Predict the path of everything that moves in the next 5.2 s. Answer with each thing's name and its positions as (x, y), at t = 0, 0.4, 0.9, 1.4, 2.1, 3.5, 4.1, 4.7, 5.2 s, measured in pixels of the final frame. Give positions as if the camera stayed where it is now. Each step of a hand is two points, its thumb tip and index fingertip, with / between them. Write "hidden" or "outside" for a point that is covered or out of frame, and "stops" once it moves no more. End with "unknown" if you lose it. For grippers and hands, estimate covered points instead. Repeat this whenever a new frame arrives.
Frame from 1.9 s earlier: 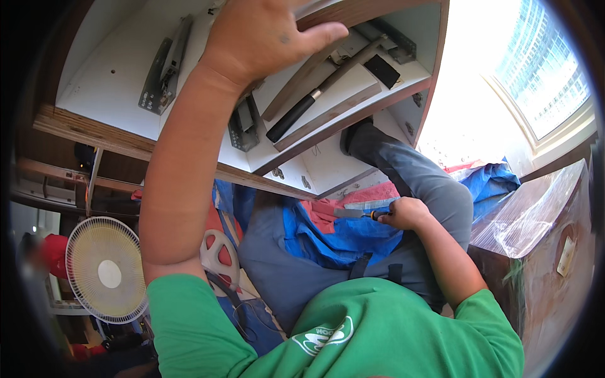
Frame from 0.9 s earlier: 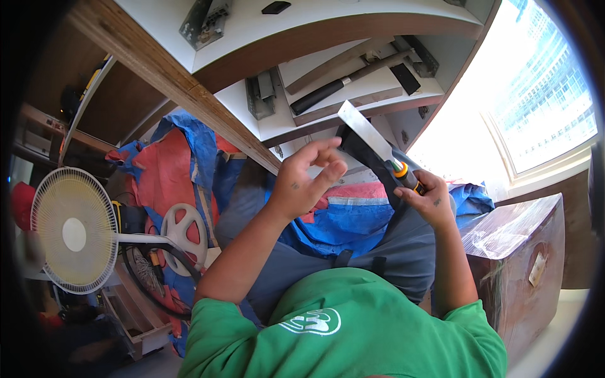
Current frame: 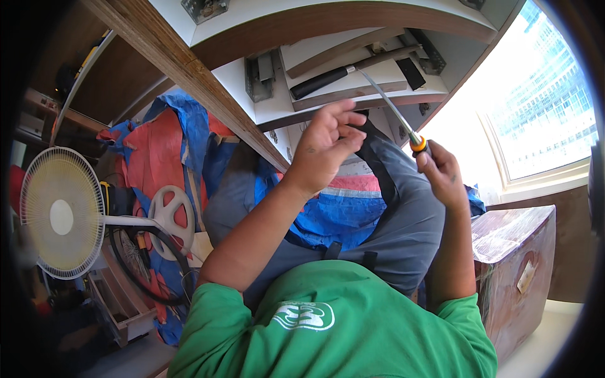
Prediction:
chisel with black and orange handle: (402, 120) (366, 76) (411, 64) (411, 51) (405, 54) (393, 53) (409, 51) (403, 63) (410, 57)
left hand: (356, 128)/(352, 106) (350, 61)/(366, 77) (424, 58)/(424, 80) (426, 47)/(432, 75) (422, 48)/(426, 75) (408, 47)/(414, 74) (413, 46)/(421, 74) (409, 56)/(413, 85) (419, 54)/(418, 83)
right hand: (414, 156)/(415, 156) (397, 100)/(414, 94) (444, 95)/(456, 92) (447, 80)/(454, 81) (442, 81)/(446, 82) (429, 77)/(437, 80) (434, 71)/(442, 73) (430, 87)/(431, 79) (427, 73)/(429, 71)

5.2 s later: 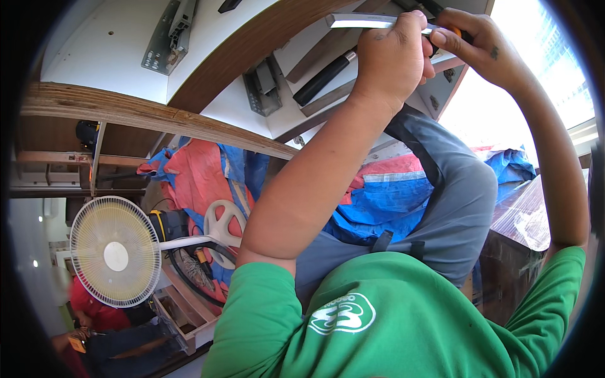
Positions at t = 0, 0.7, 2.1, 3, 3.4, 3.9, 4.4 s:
chisel with black and orange handle: (408, 25) (390, 30) (390, 42) (402, 32) (396, 27) (394, 30) (381, 31)
left hand: (415, 19)/(426, 54) (397, 19)/(409, 53) (399, 33)/(406, 67) (396, 15)/(406, 56) (391, 9)/(406, 48) (388, 13)/(405, 51) (377, 12)/(395, 48)
right hand: (433, 39)/(436, 33) (415, 33)/(419, 36) (409, 53)/(416, 56) (415, 39)/(439, 55) (408, 32)/(427, 43) (415, 41)/(433, 50) (402, 41)/(419, 48)

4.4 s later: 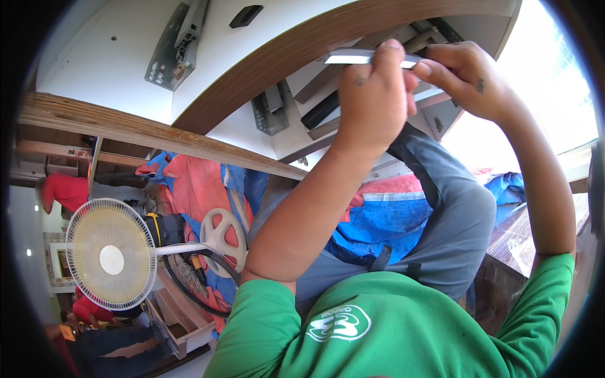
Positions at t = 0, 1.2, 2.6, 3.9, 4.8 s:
chisel with black and orange handle: (397, 60) (391, 58) (343, 78) (438, 80) (454, 88)
left hand: (396, 41)/(411, 79) (388, 40)/(399, 79) (326, 56)/(338, 92) (322, 91)/(332, 89) (324, 159)/(330, 152)
right hand: (418, 73)/(432, 77) (410, 68)/(426, 71) (364, 83)/(397, 82) (452, 91)/(469, 107) (466, 99)/(482, 112)

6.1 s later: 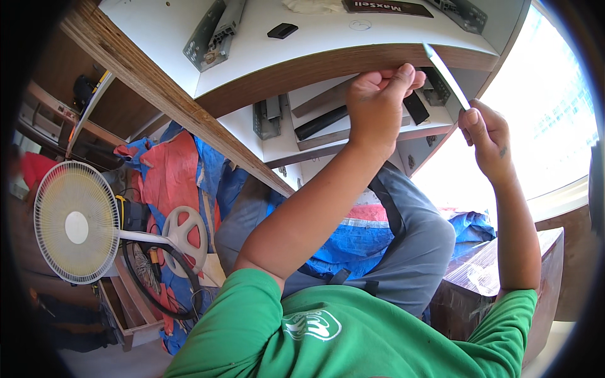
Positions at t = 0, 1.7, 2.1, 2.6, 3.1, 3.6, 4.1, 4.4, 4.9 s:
chisel with black and orange handle: (461, 98) (453, 103) (451, 102) (437, 114) (402, 121) (397, 98) (397, 94) (397, 94) (407, 91)
left hand: (407, 65)/(412, 70) (233, 112)/(256, 100) (220, 112)/(254, 95) (234, 106)/(264, 96) (357, 130)/(356, 124) (396, 80)/(403, 90) (398, 82)/(400, 90) (397, 80)/(402, 89) (405, 78)/(409, 86)
right hand: (469, 109)/(466, 131) (465, 116)/(464, 137) (463, 115)/(462, 136) (447, 128)/(449, 142) (411, 134)/(425, 146) (405, 110)/(417, 118) (407, 105)/(410, 112) (409, 105)/(416, 114) (414, 102)/(418, 106)

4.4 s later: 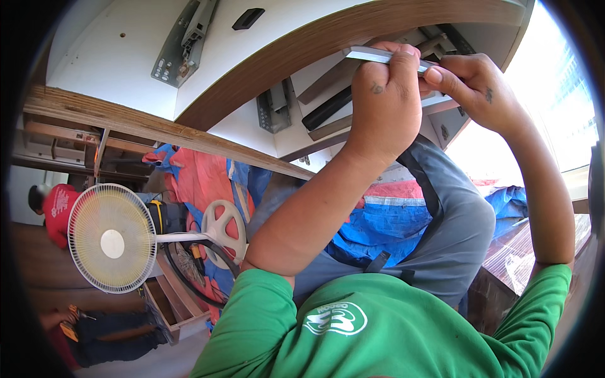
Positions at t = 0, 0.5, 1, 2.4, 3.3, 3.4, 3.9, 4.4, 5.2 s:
chisel with black and orange handle: (412, 62) (424, 57) (409, 60) (412, 61) (408, 61) (398, 61) (390, 62) (391, 72) (384, 72)
left hand: (407, 46)/(417, 57) (416, 42)/(425, 51) (404, 41)/(416, 49) (403, 47)/(413, 50) (391, 44)/(404, 49) (382, 43)/(396, 49) (380, 45)/(394, 47) (370, 54)/(384, 53) (378, 49)/(398, 56)
right hand: (429, 75)/(441, 83) (434, 71)/(441, 73) (427, 71)/(440, 78) (424, 76)/(440, 85) (416, 73)/(430, 77) (414, 75)/(431, 79) (402, 73)/(436, 85) (434, 106)/(439, 72) (442, 99)/(457, 89)

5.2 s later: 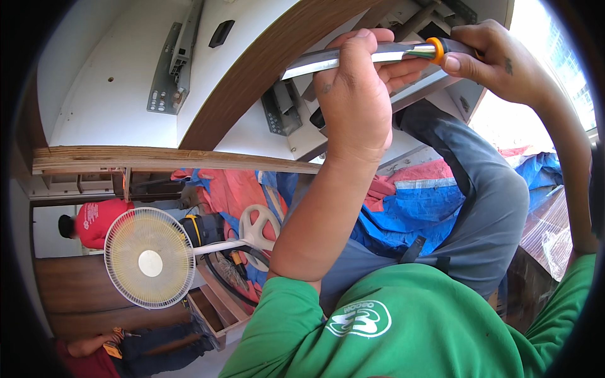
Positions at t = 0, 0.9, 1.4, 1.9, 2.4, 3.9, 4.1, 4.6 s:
chisel with black and orange handle: (380, 53) (370, 56) (380, 53) (354, 70) (368, 57) (433, 176) (399, 206) (456, 208)
left hand: (364, 30)/(390, 32) (349, 36)/(370, 37) (343, 38)/(366, 38) (327, 48)/(349, 47) (338, 43)/(360, 43) (364, 199)/(366, 192) (364, 201)/(365, 199) (345, 196)/(357, 205)
right hand: (449, 70)/(464, 56) (436, 65)/(464, 65) (431, 63)/(460, 61) (407, 74)/(452, 74) (421, 71)/(470, 82) (453, 236)/(472, 225) (419, 262)/(433, 250) (443, 242)/(453, 240)

